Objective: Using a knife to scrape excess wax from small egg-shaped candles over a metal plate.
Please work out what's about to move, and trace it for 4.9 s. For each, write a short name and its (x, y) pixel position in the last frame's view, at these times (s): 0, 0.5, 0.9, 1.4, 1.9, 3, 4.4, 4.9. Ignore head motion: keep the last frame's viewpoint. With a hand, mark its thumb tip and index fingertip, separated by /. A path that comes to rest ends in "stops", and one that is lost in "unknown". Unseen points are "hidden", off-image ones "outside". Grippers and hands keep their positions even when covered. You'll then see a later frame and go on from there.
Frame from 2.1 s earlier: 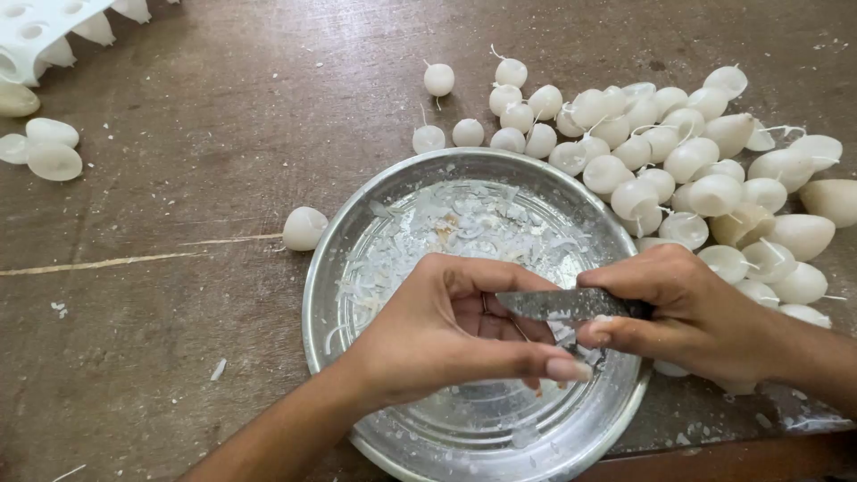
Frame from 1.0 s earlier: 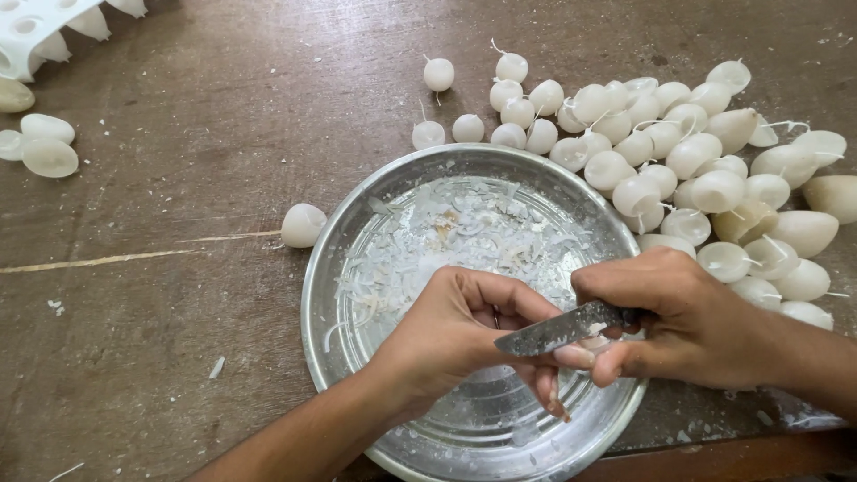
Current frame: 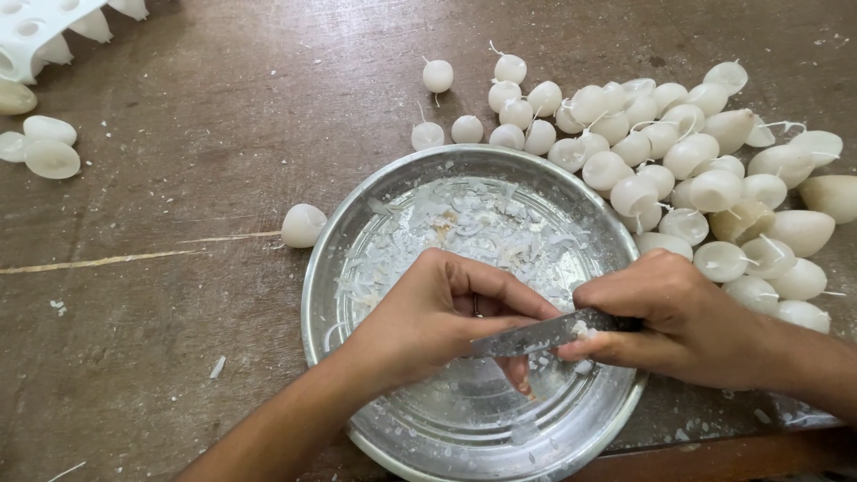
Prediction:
small knife with dark blade: (556, 332) (540, 268) (540, 265) (544, 273) (542, 321) (542, 336) (557, 267) (543, 283)
left hand: (534, 330)/(550, 321) (485, 285)/(489, 255) (406, 313)/(408, 286) (491, 304)/(485, 295) (528, 352)/(537, 324) (539, 347)/(549, 326) (427, 302)/(423, 262) (427, 305)/(413, 285)
right hand: (574, 358)/(610, 352) (570, 300)/(575, 279) (573, 283)/(581, 277) (565, 322)/(576, 275) (563, 354)/(592, 346) (569, 367)/(603, 354) (568, 302)/(570, 290) (564, 305)/(561, 286)

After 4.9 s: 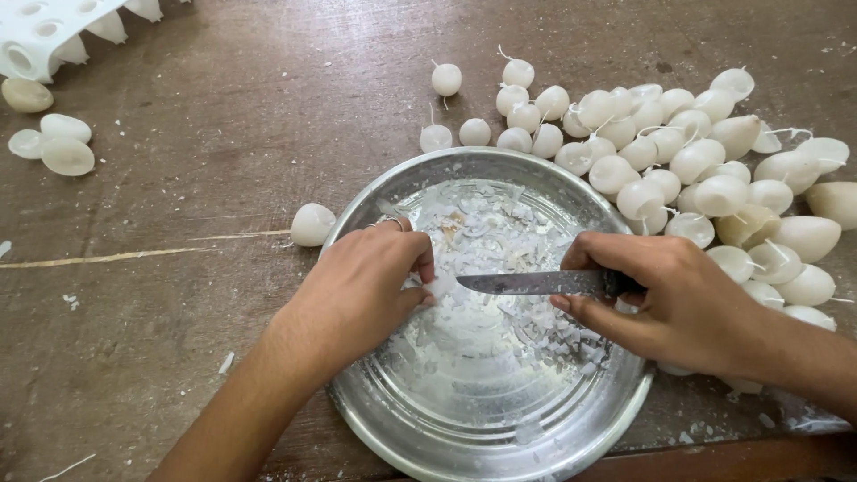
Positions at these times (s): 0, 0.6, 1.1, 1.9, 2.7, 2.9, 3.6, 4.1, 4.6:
small knife with dark blade: (546, 283) (541, 324) (542, 317) (547, 323) (554, 299) (551, 304) (538, 283) (551, 259) (583, 200)
small white wax flake: (437, 288) (567, 336) (569, 345) (573, 336) (574, 327) (578, 332) hidden hidden hidden
left hand: (431, 303)/(417, 284) (527, 336)/(534, 319) (542, 343)/(542, 322) (527, 312)/(543, 301) (546, 325)/(548, 312) (545, 324)/(548, 310) (485, 298)/(505, 253) (377, 282)/(359, 270) (409, 236)/(458, 211)
right hand: (567, 305)/(564, 286) (568, 356)/(596, 338) (571, 390)/(584, 327) (564, 362)/(581, 341) (574, 365)/(593, 317) (575, 370)/(579, 323) (558, 302)/(576, 300) (562, 302)/(571, 256) (589, 255)/(590, 248)

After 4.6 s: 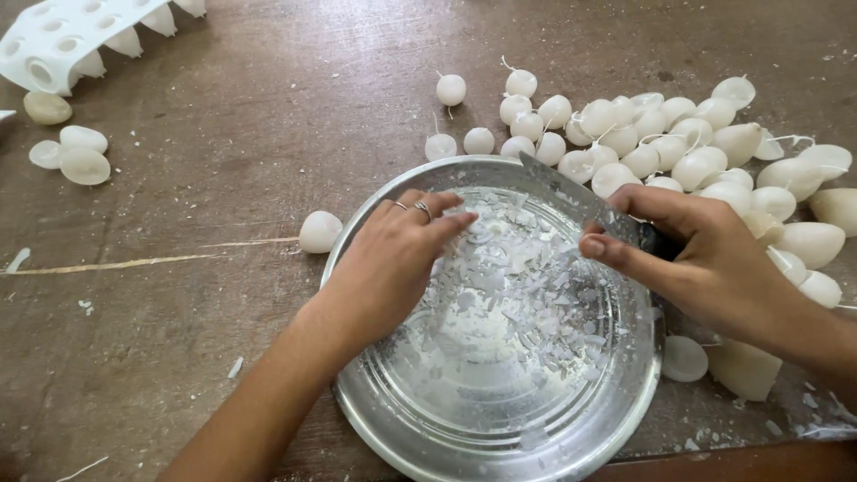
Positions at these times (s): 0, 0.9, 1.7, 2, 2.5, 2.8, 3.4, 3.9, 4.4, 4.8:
small knife with dark blade: (589, 205) (560, 282) (559, 285) (560, 285) (558, 293) (555, 291) (549, 268) (539, 287) (542, 284) (550, 258)
left hand: (416, 239)/(465, 215) (555, 322)/(568, 304) (559, 325)/(584, 312) (562, 321)/(577, 312) (567, 327)/(582, 315) (538, 337)/(577, 320) (512, 357)/(562, 300) (487, 324)/(529, 297) (371, 218)/(383, 212) (411, 216)/(407, 211)
right hand: (595, 259)/(596, 252) (573, 349)/(588, 298) (580, 311)/(600, 291) (584, 311)/(596, 281) (586, 322)/(608, 307) (580, 316)/(615, 313) (574, 302)/(602, 278) (563, 312)/(591, 298) (563, 312)/(573, 283) (582, 298)/(587, 276)

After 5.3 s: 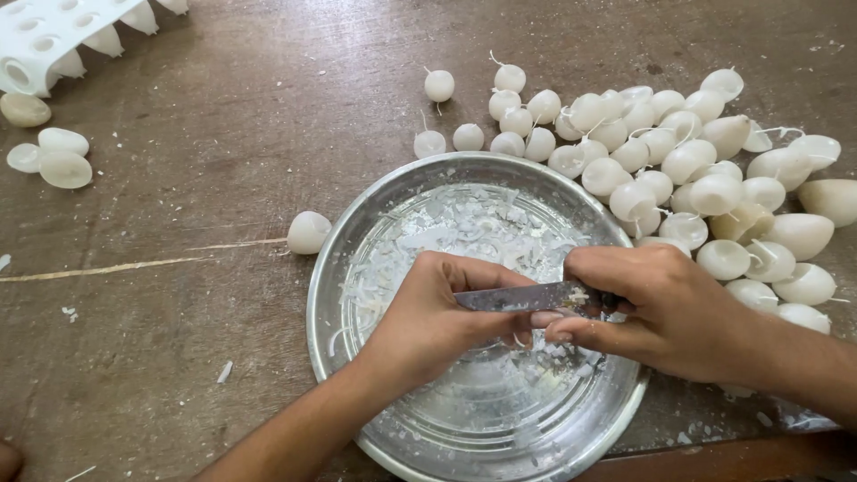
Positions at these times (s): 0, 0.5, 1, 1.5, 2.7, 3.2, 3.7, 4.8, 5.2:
small knife with dark blade: (538, 297) (536, 284) (534, 281) (538, 251) (562, 288) (560, 292) (551, 323) (547, 312) (557, 262)
broad flat white wax flake: hidden hidden hidden (433, 241) (567, 314) (563, 315) (562, 297) (563, 288) (559, 308)
left hand: (534, 321)/(548, 303) (502, 327)/(542, 303) (501, 324)/(541, 289) (399, 249)/(411, 223) (543, 308)/(550, 323) (539, 308)/(547, 325) (549, 306)/(551, 327) (548, 303)/(549, 329) (549, 306)/(553, 315)
right hand: (551, 342)/(573, 307) (562, 311)/(578, 291) (559, 308)/(588, 286) (554, 287)/(571, 266) (574, 335)/(582, 309) (572, 350)/(586, 314) (572, 350)/(601, 327) (562, 339)/(582, 311) (579, 329)/(582, 266)

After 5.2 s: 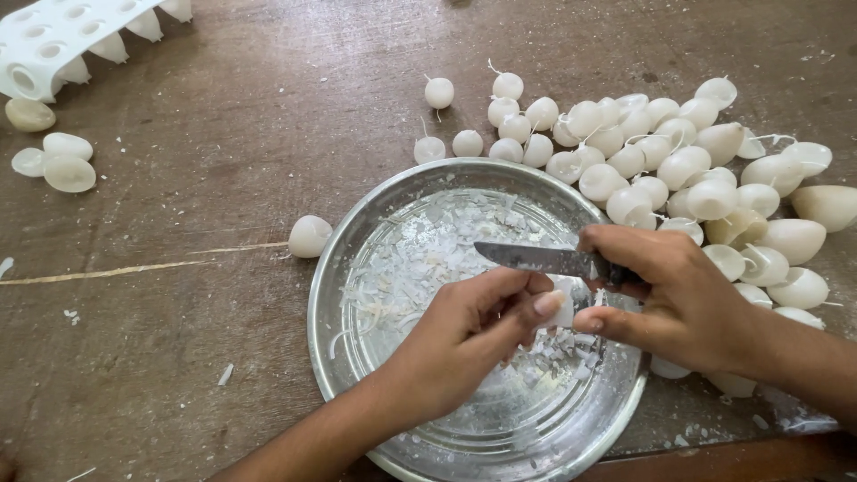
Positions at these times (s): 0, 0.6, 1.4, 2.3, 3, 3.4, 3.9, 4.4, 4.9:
small knife with dark blade: (557, 262) (550, 264) (544, 256) (546, 269) (544, 281) (548, 293) (550, 286) (546, 275) (534, 283)
left hand: (550, 305)/(553, 314) (553, 320)/(542, 309) (538, 290)/(541, 287) (540, 307)/(544, 295) (541, 309)/(555, 296) (541, 313)/(551, 317) (545, 313)/(563, 307) (557, 319)/(572, 315) (556, 316)/(571, 322)
right hand: (579, 328)/(582, 266) (569, 295)/(565, 302) (558, 317)/(554, 294) (571, 297)/(565, 318) (567, 306)/(562, 320) (561, 330)/(573, 318) (563, 332)/(587, 318) (569, 307)/(573, 285) (561, 308)/(564, 311)

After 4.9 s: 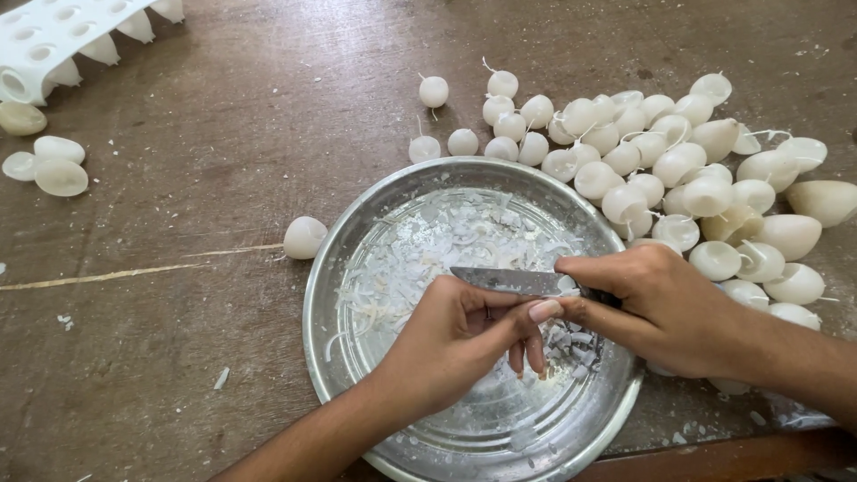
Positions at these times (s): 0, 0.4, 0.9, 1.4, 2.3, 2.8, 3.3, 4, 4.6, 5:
small knife with dark blade: (530, 283) (528, 279) (527, 278) (519, 287) (524, 273) (529, 278) (529, 280) (533, 281) (524, 319) (534, 299)
left hand: (550, 315)/(566, 321) (551, 320)/(550, 321) (543, 334)/(541, 311) (541, 297)/(538, 320) (425, 282)/(443, 252) (368, 324)/(362, 307) (418, 306)/(426, 273) (435, 325)/(441, 307) (521, 350)/(531, 297) (525, 333)/(523, 286)
right hand: (556, 307)/(561, 310) (555, 307)/(572, 284) (554, 299)/(566, 274) (552, 306)/(570, 293) (541, 301)/(554, 268) (561, 296)/(557, 267) (550, 303)/(554, 274) (550, 319)/(551, 277) (547, 351)/(540, 342) (557, 338)/(571, 316)

